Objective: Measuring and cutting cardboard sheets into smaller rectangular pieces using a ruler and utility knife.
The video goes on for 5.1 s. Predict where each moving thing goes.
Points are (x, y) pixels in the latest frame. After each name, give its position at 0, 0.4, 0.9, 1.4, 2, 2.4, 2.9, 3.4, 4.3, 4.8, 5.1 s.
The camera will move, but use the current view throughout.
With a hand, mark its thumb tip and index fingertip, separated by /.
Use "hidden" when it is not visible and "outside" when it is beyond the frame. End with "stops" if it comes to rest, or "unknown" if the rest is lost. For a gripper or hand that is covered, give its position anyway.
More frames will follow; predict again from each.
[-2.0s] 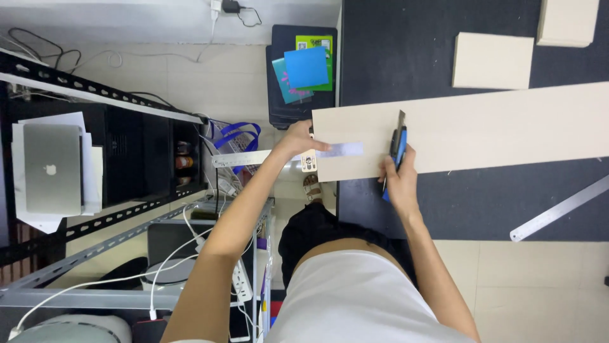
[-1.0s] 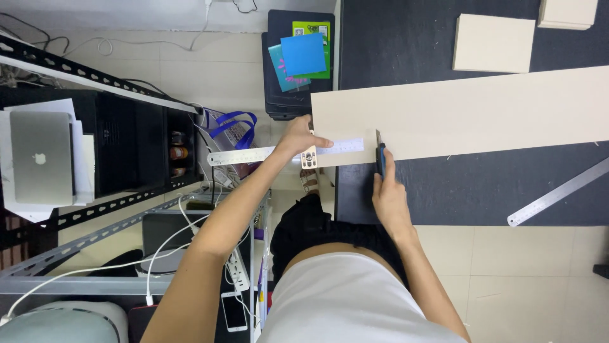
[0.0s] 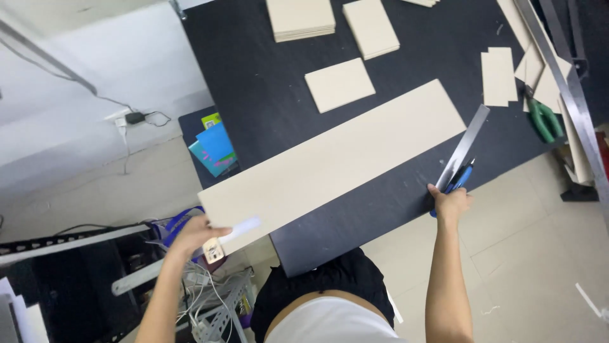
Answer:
blue and black utility knife: (461, 179) (489, 186) (458, 157) (455, 144) (452, 144) (454, 145) (451, 143) (454, 141) (450, 140) (450, 141) (459, 121)
steel ruler with stop block: (187, 255) (190, 233) (343, 163) stops
plain steel ruler: (462, 151) (493, 133) (449, 119) (458, 104) (448, 103) (445, 106) (442, 108) (444, 108) (442, 102) (439, 104) (433, 110)
left hand: (231, 232)/(224, 219) (255, 198)/(234, 181) (400, 153)/(384, 127) (429, 146)/(406, 104) (426, 146)/(403, 104) (425, 147)/(403, 104) (425, 148)/(403, 104) (427, 145)/(406, 102) (432, 139)/(409, 96) (430, 140)/(409, 96) (425, 143)/(405, 98)
right hand: (430, 187)/(453, 192) (466, 195)/(475, 194) (456, 175)/(461, 171) (464, 162)/(455, 142) (463, 163)/(453, 144) (462, 165)/(451, 145) (461, 163)/(452, 143) (466, 162)/(455, 141) (466, 163)/(452, 142) (465, 165)/(452, 141) (471, 132)/(454, 117)

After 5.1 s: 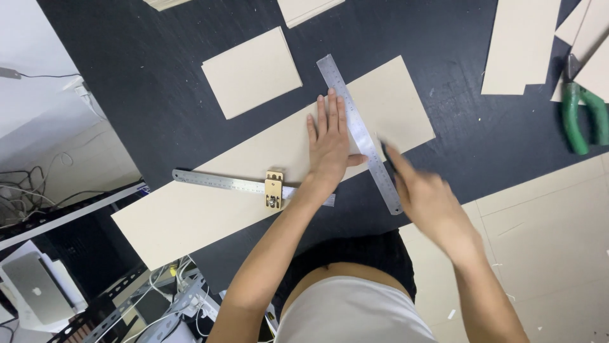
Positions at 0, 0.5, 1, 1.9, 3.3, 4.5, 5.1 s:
long cardboard strip: (280, 162) (280, 162) (280, 162) (280, 162) (241, 186) (21, 275) (204, 243)
blue and black utility knife: (389, 158) (359, 108) (372, 107) (401, 186) (393, 37) (443, 141) (411, 160)
steel ruler with stop block: (254, 188) (254, 188) (254, 188) (254, 188) (254, 188) (461, 114) (460, 104)
plain steel ruler: (360, 134) (363, 136) (364, 136) (364, 138) (374, 147) (374, 147) (390, 148)
small cardboard rectangle: hidden hidden hidden hidden (360, 82) (238, 81) (238, 81)
left hand: (365, 161)/(340, 97) (365, 163)/(342, 98) (365, 161)/(341, 99) (366, 161)/(340, 101) (351, 149)/(321, 105) outside (187, 220)/(197, 201)
right hand: (400, 180)/(386, 150) (369, 138)/(359, 106) (380, 135)/(373, 99) (409, 201)/(400, 173) (391, 83)/(412, 69) (429, 163)/(458, 154) (402, 184)/(414, 178)

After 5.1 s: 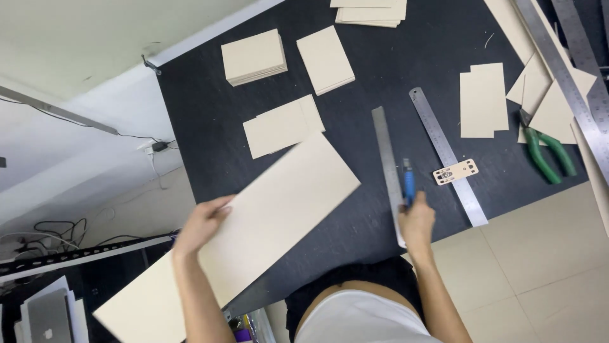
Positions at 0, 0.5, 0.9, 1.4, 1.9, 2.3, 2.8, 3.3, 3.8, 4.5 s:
long cardboard strip: (233, 248) (316, 204) stops
blue and black utility knife: (409, 186) (399, 204) (402, 203) (397, 207) (393, 206) (394, 204) (393, 204) (370, 151) (394, 203) (377, 179)
plain steel ruler: (391, 176) (370, 191) (363, 192) (363, 189) (371, 180) stops
left hand: (229, 209)/(239, 197) (311, 181)/(309, 163) (369, 206)/(350, 164) (370, 210)/(349, 164) (380, 204)/(357, 154) stops
right hand: (404, 207)/(413, 201) (391, 217)/(393, 208) (405, 222)/(405, 197) (404, 232)/(395, 207) (403, 232)/(395, 207) (405, 234)/(395, 205) (405, 234)/(394, 204) (379, 170)/(370, 147) (402, 224)/(387, 199) (382, 199)/(371, 174)

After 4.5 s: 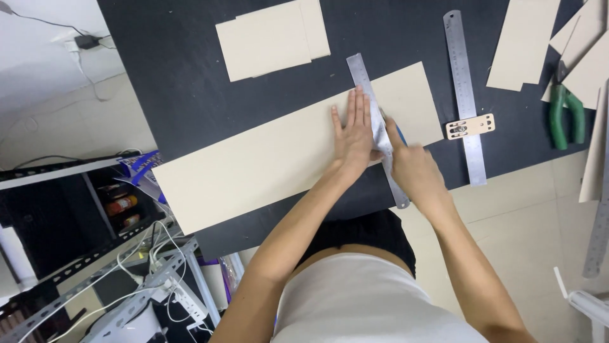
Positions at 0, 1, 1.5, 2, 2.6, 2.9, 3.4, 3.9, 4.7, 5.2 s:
long cardboard strip: (303, 149) (274, 166) (256, 178) (256, 170) (246, 174) (249, 174) (240, 179) (240, 178) (269, 148) (277, 172)
blue and black utility knife: (396, 131) (422, 151) (225, 195) (243, 169) (191, 194) (202, 214) (216, 206) (225, 240) (313, 187) (239, 127)
steel ruler with stop block: (465, 98) (377, 114) (183, 212) (149, 186) (144, 187) (148, 187) (152, 230) (153, 229) (100, 264) (56, 213)
plain steel ruler: (378, 131) (343, 157) stops
left hand: (382, 160)/(366, 96) (257, 170)/(217, 146) (199, 202)/(197, 194) (172, 182)/(166, 156) (168, 181)/(155, 164) (169, 181)/(158, 163) (178, 224)/(169, 200) (180, 222)/(169, 202) (120, 274)/(123, 239) (45, 203)/(43, 182)
right hand: (398, 156)/(389, 123) (409, 175)/(422, 167) (227, 205)/(222, 196) (239, 167)/(242, 161) (199, 216)/(191, 187) (197, 216)/(198, 187) (211, 209)/(217, 183) (229, 262)/(222, 233) (291, 174)/(327, 170) (235, 149)/(234, 104)

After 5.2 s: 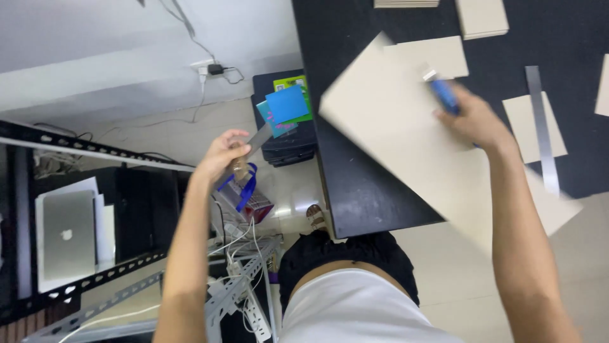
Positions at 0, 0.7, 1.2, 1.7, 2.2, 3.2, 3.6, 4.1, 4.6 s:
long cardboard strip: (447, 148) (404, 163) (411, 160) (413, 161) (412, 159) (397, 167) (396, 167) (394, 167) (390, 170)
blue and black utility knife: (445, 97) (380, 167) (350, 169) (376, 179) (369, 207) (562, 158) (550, 176) (512, 188) (507, 175)
steel ruler with stop block: (233, 170) (279, 170) (281, 172) (283, 182) (289, 207) (285, 217) (358, 173) (379, 160) (379, 160)
plain steel ruler: (542, 131) (542, 131) (542, 131) (542, 131) (542, 131) (560, 114) (603, 102) (590, 101) (558, 110)
left hand: (250, 149)/(248, 136) (314, 162)/(308, 145) (320, 162)/(309, 150) (323, 172)/(311, 152) (330, 195)/(313, 178) (343, 196)/(318, 183) (426, 172)/(409, 151) (480, 157)/(477, 130) (479, 178)/(463, 129)
right hand: (438, 114)/(443, 81) (375, 176)/(385, 158) (353, 182)/(351, 160) (372, 181)/(381, 164) (366, 218)/(372, 210) (534, 171)/(562, 168) (534, 192)/(544, 180) (500, 189)/(506, 182) (513, 191)/(509, 170)

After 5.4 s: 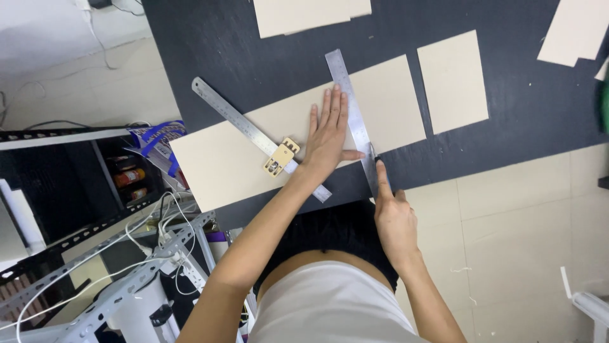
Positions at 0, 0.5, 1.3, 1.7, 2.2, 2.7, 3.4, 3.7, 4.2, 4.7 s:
long cardboard strip: (301, 134) (301, 134) (301, 134) (301, 134) (301, 134) (301, 134) (277, 141) (284, 139) (289, 135) hidden
blue and black utility knife: (379, 170) (382, 171) (380, 173) (360, 94) (380, 183) (351, 99) (369, 153) (410, 143) (396, 153) (465, 194)
plain steel ruler: (355, 127) (356, 124) (354, 124) (357, 129) (352, 128) (354, 131) (351, 134) (351, 134) (349, 128) (426, 128)
small cardboard rectangle: (453, 82) (453, 82) (453, 82) (453, 82) (453, 82) (453, 82) (453, 82) (516, 73) stops
small cardboard rectangle: hidden hidden hidden hidden hidden hidden (371, 115) (451, 93) (459, 91) (459, 91)
left hand: (364, 159)/(346, 94) (365, 158)/(346, 94) (364, 158)/(346, 94) (361, 157)/(345, 93) (358, 156)/(343, 93) (357, 159)/(342, 95) (357, 161)/(337, 95) (211, 162)/(169, 151) (192, 188)/(170, 158) unknown
right hand: (383, 196)/(380, 165) (382, 199)/(377, 164) (381, 200)/(378, 164) (366, 115)/(364, 84) (389, 206)/(382, 177) (359, 119)/(354, 89) (373, 171)/(367, 140) (400, 163)/(415, 143) (376, 177)/(388, 167) (427, 190)/(441, 189)

